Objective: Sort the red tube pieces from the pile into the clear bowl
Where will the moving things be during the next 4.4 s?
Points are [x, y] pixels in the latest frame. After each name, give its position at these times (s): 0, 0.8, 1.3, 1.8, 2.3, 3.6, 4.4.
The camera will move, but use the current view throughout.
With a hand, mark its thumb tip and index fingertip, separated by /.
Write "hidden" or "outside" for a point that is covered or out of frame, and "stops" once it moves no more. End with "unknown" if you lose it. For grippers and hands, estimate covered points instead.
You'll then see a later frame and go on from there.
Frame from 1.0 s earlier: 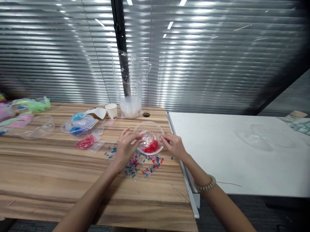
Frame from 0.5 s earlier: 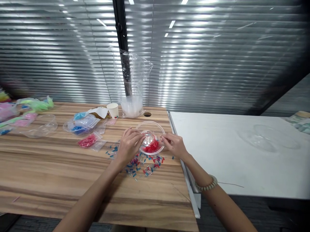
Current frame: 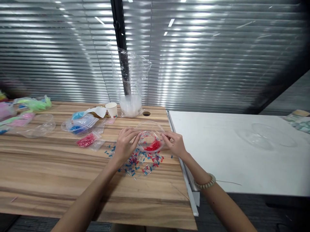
left hand: [140, 135]/[142, 135] [143, 139]/[144, 140] [144, 139]/[145, 140] [144, 140]/[145, 142] [145, 140]/[146, 142] [146, 141]/[144, 146] [145, 140]/[147, 140]

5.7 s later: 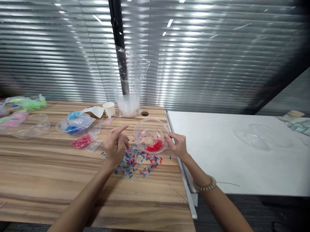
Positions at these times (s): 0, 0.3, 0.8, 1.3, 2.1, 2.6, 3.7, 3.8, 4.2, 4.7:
clear plastic bowl with red tube pieces: [151, 136] [151, 137] [150, 140] [146, 145] [148, 141] stops
left hand: [121, 135]/[127, 126] [119, 135]/[126, 128] [143, 145]/[152, 139] [151, 155]/[156, 151] [146, 147]/[149, 148] [146, 145]/[148, 145] [147, 147]/[151, 147] [146, 147]/[151, 148] [145, 147]/[150, 148] [144, 148]/[148, 150]
right hand: [167, 136]/[164, 140] [167, 137]/[164, 141] [166, 139]/[163, 144] [161, 144]/[159, 148] [163, 142]/[163, 148] [163, 141]/[164, 148] [164, 140]/[165, 146] [164, 140]/[165, 146] stops

